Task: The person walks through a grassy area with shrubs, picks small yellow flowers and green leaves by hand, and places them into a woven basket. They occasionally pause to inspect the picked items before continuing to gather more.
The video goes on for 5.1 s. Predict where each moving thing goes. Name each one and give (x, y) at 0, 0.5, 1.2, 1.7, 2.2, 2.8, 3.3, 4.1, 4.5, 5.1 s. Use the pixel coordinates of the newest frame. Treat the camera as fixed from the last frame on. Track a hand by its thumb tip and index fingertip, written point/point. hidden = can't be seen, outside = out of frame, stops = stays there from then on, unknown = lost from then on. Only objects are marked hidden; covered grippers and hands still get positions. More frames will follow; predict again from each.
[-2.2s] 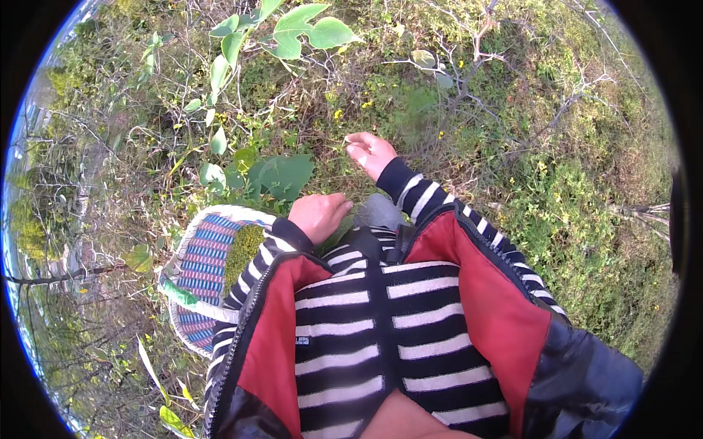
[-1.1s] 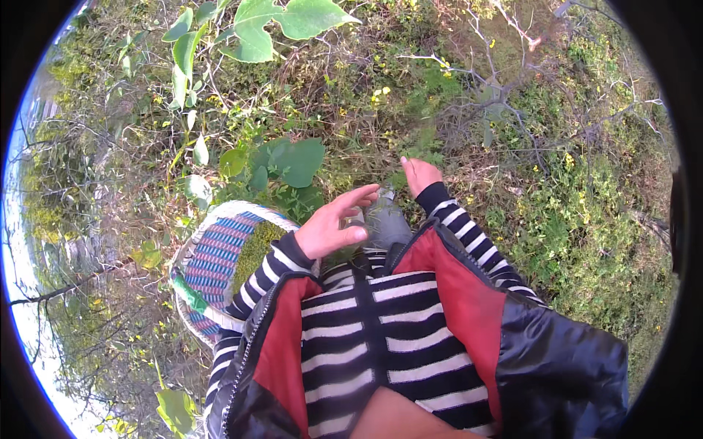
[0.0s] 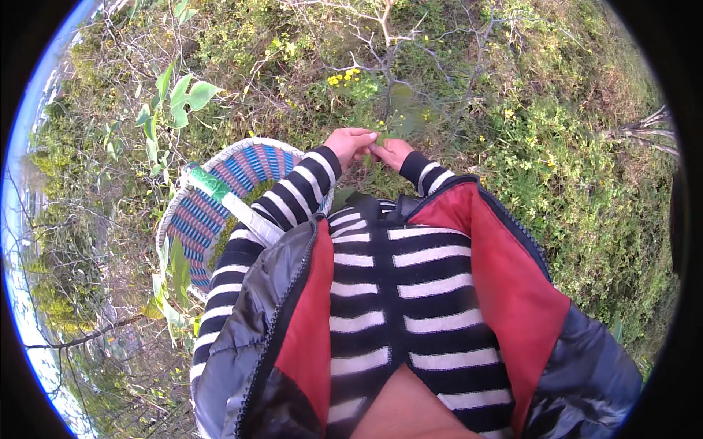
woven blue and pink basket: (228, 209) (235, 199) (238, 199) (241, 195) (240, 192) (234, 193) (236, 193) (238, 192) (241, 188) (244, 190)
leafy sprig with yellow flowers: (358, 104) (362, 115) (364, 114) (370, 115) (370, 118) (364, 119) (366, 116) stops
right hand: (369, 150)/(374, 152) (407, 139)/(407, 127) (378, 136)/(382, 130) (387, 135)/(389, 136) (401, 127)/(395, 130) (379, 134)/(376, 133) (386, 131)/(387, 136) (373, 142)/(372, 143) (398, 137)/(391, 137) (388, 128)/(387, 130)

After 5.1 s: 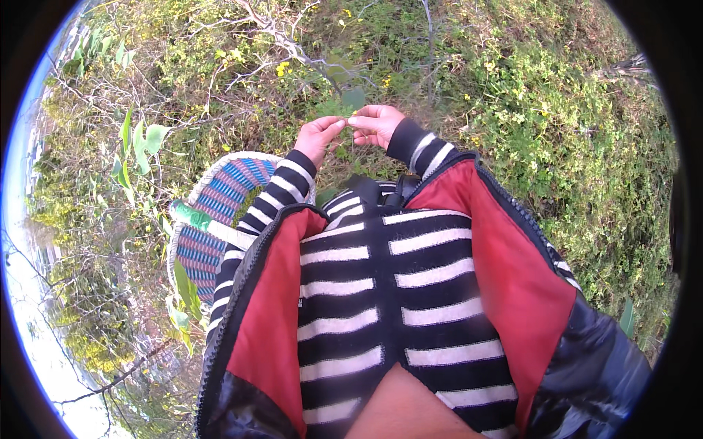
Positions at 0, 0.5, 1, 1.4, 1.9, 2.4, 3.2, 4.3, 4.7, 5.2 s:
woven blue and pink basket: (224, 215) (223, 217) (223, 220) (229, 238) (233, 275) (240, 354) (265, 383) (302, 398) (306, 393) (312, 396)
left hand: (341, 122)/(346, 120) (343, 125)/(346, 124) (337, 127)/(339, 125) (334, 131)/(328, 124) (316, 172)/(308, 173) (217, 264)/(216, 269) (228, 308)/(233, 313) (257, 324)/(263, 327) stops
right hand: (353, 118)/(353, 118) (356, 128)/(360, 126) (400, 144)/(400, 143) (377, 126)/(367, 125) (222, 238)/(205, 224) (242, 210)/(243, 209) (222, 273)/(224, 273) (253, 268)/(253, 267) (248, 277)/(249, 275) (227, 297)/(231, 296)

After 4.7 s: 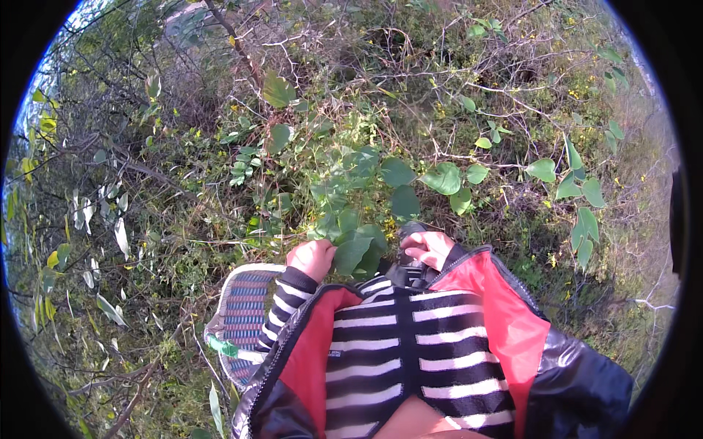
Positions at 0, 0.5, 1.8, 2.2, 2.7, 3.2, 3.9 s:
woven blue and pink basket: (247, 318) (256, 336) (243, 343) (257, 351) (250, 338) (254, 291) (260, 248)
long thin green flower stem: hidden hidden hidden hidden (387, 163) (363, 180) (379, 182)
left hand: (333, 249)/(327, 253) (331, 251)/(326, 255) (277, 272)/(273, 278) (291, 274)/(286, 281) (297, 254)/(291, 261) (353, 201)/(350, 183) (392, 184)/(385, 184)
right hand: (408, 253)/(404, 247) (394, 236)/(388, 234) (395, 165)/(390, 165) (374, 181)/(384, 178) (404, 152)/(403, 151) (383, 182)/(380, 176) (419, 168)/(416, 166)

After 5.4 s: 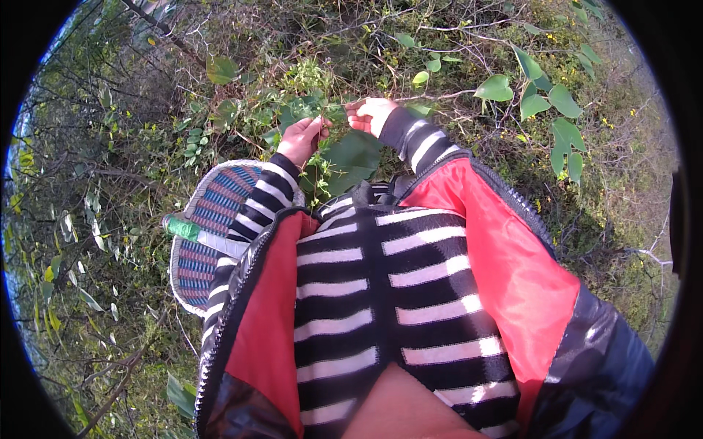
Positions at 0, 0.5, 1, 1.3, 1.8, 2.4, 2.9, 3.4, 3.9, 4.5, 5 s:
woven blue and pink basket: (223, 228) (223, 227) (221, 228) (220, 225) (216, 225) (216, 227) (217, 226) (220, 226) (216, 233) (215, 270) (217, 276)
long thin green flower stem: (320, 148) (326, 141) (328, 148) (335, 147) (344, 147) (328, 143) (324, 143) (341, 150) (341, 198) (269, 193) (266, 224)
left hand: (320, 117)/(329, 125) (325, 119)/(333, 125) (335, 129)/(338, 135) (339, 133)/(339, 139) (342, 141)/(336, 140) (324, 120)/(331, 125) (312, 114)/(325, 114) (333, 123)/(338, 127) (344, 146)/(342, 144) (277, 161)/(284, 168) (276, 200)/(279, 208)
right hand: (355, 108)/(349, 105) (335, 116)/(330, 114) (352, 106)/(345, 106) (350, 108)/(344, 105) (337, 124)/(335, 122) (360, 83)/(357, 80) (329, 120)/(330, 116) (341, 123)/(340, 121) (246, 177)/(233, 165) (342, 165)/(335, 156) (332, 120)/(328, 113)

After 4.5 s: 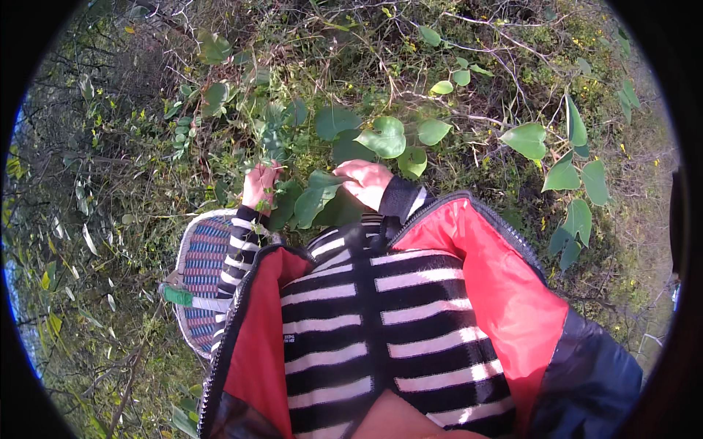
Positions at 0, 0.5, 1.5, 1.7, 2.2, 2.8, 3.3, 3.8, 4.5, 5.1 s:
woven blue and pink basket: (209, 280) (211, 288) (216, 261) (217, 259) (214, 257) (215, 257) (217, 255) (213, 264) (210, 278) (208, 232)
long thin green flower stem: (264, 198) (261, 229) (270, 235) (272, 232) (276, 225) (280, 226) (287, 227) (285, 214) (284, 186) (317, 145)
left hand: (273, 162)/(280, 170) (271, 204)/(274, 211) (277, 210)/(277, 217) (278, 212)/(278, 217) (278, 211)/(278, 217) (281, 209)/(282, 216) (288, 216)/(287, 219) (290, 204)/(288, 208) (292, 180)/(291, 177) (324, 143)/(325, 135)
right hand: (345, 178)/(337, 166) (337, 114)/(332, 106) (378, 100)/(380, 97) (362, 106)/(364, 106) (359, 104)/(365, 104) (351, 70)/(351, 67) (360, 53)/(376, 49) (342, 76)/(343, 75) (327, 155)/(323, 151) (328, 152)/(325, 148)

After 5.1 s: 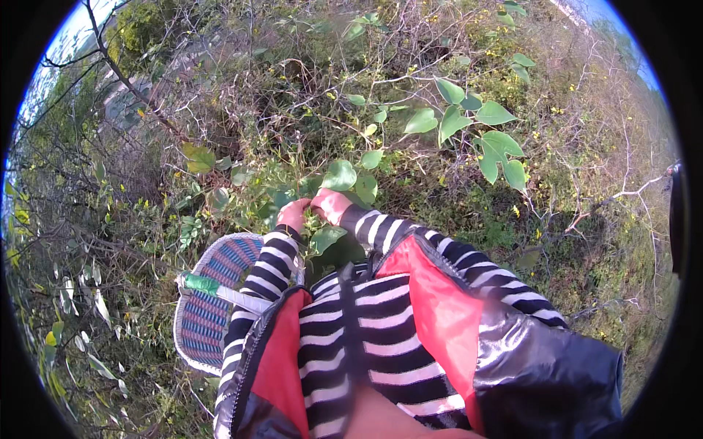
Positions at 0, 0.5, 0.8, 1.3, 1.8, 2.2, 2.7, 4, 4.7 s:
woven blue and pink basket: (223, 299) (214, 302) (215, 304) (214, 301) (217, 291) (225, 287) (223, 261) (232, 300) (232, 302)
long thin green flower stem: (305, 209) (301, 211) (298, 213) (284, 214) hidden hidden hidden hidden hidden
left hand: (310, 207)/(309, 202) (324, 216)/(319, 214) (315, 218)/(311, 213) (287, 217)/(284, 211) (228, 205)/(233, 201) (232, 221)/(234, 218) (250, 204)/(248, 201) (265, 213)/(257, 207) (273, 192)/(262, 183)
right hand: (315, 210)/(312, 207) (240, 234)/(231, 235) (233, 267)/(225, 257) (280, 213)/(282, 199) (276, 60)/(278, 59) (374, 71)/(375, 74) (371, 78)/(374, 79) (353, 80)/(355, 81) (344, 83)/(344, 84)

